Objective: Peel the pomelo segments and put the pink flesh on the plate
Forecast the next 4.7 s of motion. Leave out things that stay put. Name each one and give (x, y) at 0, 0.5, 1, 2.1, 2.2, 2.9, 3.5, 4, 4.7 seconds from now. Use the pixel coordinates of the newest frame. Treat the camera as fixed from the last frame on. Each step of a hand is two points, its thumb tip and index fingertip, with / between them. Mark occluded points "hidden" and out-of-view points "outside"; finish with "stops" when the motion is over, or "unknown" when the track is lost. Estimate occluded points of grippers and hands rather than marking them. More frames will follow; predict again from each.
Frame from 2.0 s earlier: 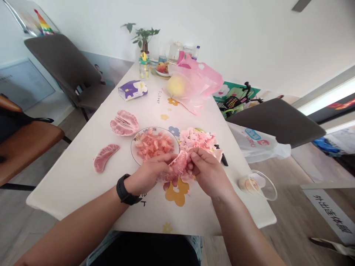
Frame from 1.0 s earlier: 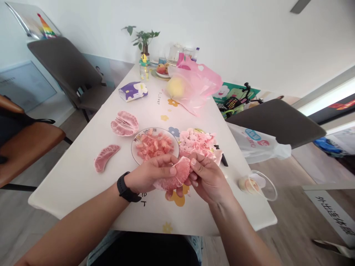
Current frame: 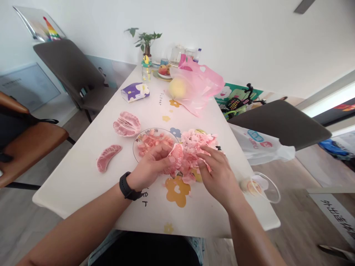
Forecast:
pink pomelo segment: (175, 159) (180, 168) (179, 172) (176, 169) (176, 168) (175, 160) (178, 167) (175, 171) (172, 163)
left hand: (176, 158)/(171, 155) (184, 165)/(179, 167) (182, 169)/(178, 169) (176, 162)/(173, 161) (174, 160)/(172, 159) (169, 154)/(169, 152) (182, 163)/(177, 171) (179, 160)/(169, 170) (173, 152)/(160, 162)
right hand: (201, 159)/(195, 157) (184, 155)/(178, 159) (185, 156)/(191, 168) (180, 160)/(176, 157) (182, 158)/(177, 154) (188, 152)/(181, 147) (182, 160)/(176, 154) (177, 162)/(174, 169) (179, 148)/(174, 149)

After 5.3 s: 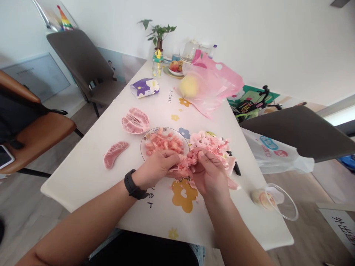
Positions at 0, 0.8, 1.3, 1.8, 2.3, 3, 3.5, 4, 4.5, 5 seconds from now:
pink pomelo segment: (183, 166) (177, 165) (175, 157) (179, 167) (182, 170) (180, 170) (177, 166) (169, 156) (176, 163) (179, 161)
left hand: (186, 156)/(173, 164) (180, 151)/(171, 159) (175, 144)/(169, 157) (186, 152)/(184, 153) (191, 156)/(185, 161) (190, 156)/(181, 161) (181, 148)/(182, 154) (172, 146)/(178, 145) (180, 146)/(179, 150) (181, 152)/(175, 156)
right hand: (197, 150)/(193, 153) (208, 143)/(201, 145) (206, 154)/(197, 144) (201, 150)/(198, 144) (186, 155)/(183, 151) (187, 155)/(186, 150) (194, 152)/(192, 146) (197, 144)/(196, 142) (190, 147)/(194, 139) (183, 150)/(186, 143)

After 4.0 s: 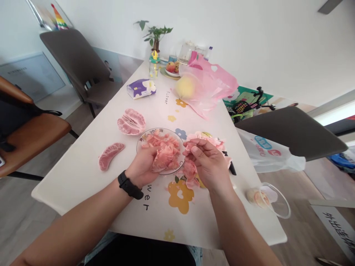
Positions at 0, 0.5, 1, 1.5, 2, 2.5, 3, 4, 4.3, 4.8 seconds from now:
pink pomelo segment: (164, 157) (171, 164) (174, 162) (173, 164) (171, 163) (174, 165) (173, 164) (165, 153) (172, 161) (170, 160)
left hand: (168, 147)/(173, 145) (175, 147)/(175, 151) (176, 153)/(170, 157) (176, 157)/(169, 160) (174, 155)/(167, 159) (178, 154)/(172, 155) (177, 152)/(171, 159) (165, 146)/(164, 139) (175, 155)/(175, 144) (173, 149)/(169, 156)
right hand: (191, 145)/(191, 142) (185, 148)/(189, 140) (178, 151)/(181, 143) (180, 157)/(172, 153) (176, 155)/(172, 151) (177, 153)/(177, 146) (179, 155)/(170, 153) (181, 147)/(183, 140) (177, 149)/(175, 145) (176, 149)/(177, 147)

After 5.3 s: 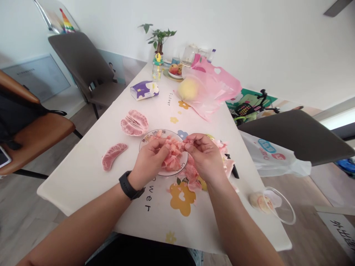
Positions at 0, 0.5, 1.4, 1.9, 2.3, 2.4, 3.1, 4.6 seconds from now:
pink pomelo segment: (170, 157) (170, 156) (173, 157) (175, 166) (171, 173) (168, 174) (159, 154) (174, 163)
left hand: (170, 144)/(169, 149) (168, 142)/(171, 139) (170, 151)/(177, 147) (177, 154)/(173, 163) (181, 157)/(172, 167) (179, 157)/(171, 165) (167, 144)/(161, 147) (174, 146)/(177, 158)
right hand: (186, 144)/(189, 139) (176, 148)/(169, 141) (178, 145)/(177, 152) (180, 157)/(181, 160) (180, 160)/(184, 163) (179, 159)/(184, 164) (202, 144)/(201, 146) (173, 169)/(174, 160)

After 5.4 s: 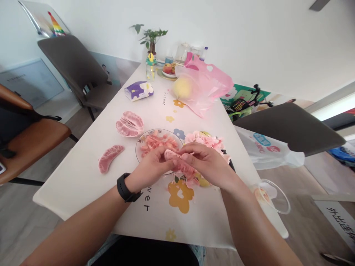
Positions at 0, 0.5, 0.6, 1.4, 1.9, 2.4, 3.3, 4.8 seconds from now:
pink pomelo segment: (177, 161) (179, 164) (179, 164) (180, 168) (179, 167) (175, 166) (177, 160) (159, 147)
left hand: (181, 160)/(176, 158) (183, 161)/(179, 155) (182, 160)/(180, 153) (183, 166)/(184, 156) (178, 165)/(185, 151) (175, 160)/(179, 148) (173, 154)/(176, 143) (165, 145)/(164, 146)
right hand: (181, 153)/(178, 154) (181, 154)/(179, 162) (181, 155)/(178, 162) (179, 158)/(181, 166) (181, 155)/(181, 165) (181, 160)/(181, 168) (182, 151)/(180, 161) (188, 145)/(192, 158)

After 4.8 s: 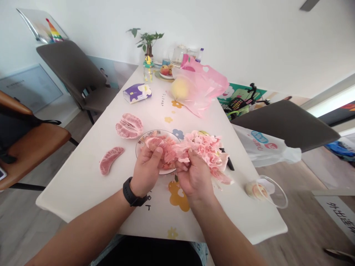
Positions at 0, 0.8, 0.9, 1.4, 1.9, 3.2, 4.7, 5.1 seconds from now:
pink pomelo segment: (158, 147) (152, 142) (153, 142) (154, 142) (153, 142) (147, 140) (174, 140) (161, 140)
pale pink pomelo membrane: (183, 153) (202, 149) (206, 148) (216, 143) (209, 147) hidden hidden hidden
left hand: (164, 145)/(163, 146) (166, 145)/(159, 143) (165, 146)/(159, 144) (164, 147)/(159, 145) (165, 150)/(159, 147) (143, 129)/(146, 137) (153, 134)/(161, 138) (157, 136)/(158, 136)
right hand: (187, 145)/(191, 157) (201, 139)/(207, 151) (209, 137)/(215, 148) (220, 137)/(214, 140) (212, 144)/(207, 148) (218, 143)/(212, 142) (179, 140)/(173, 143) (179, 144)/(175, 142)

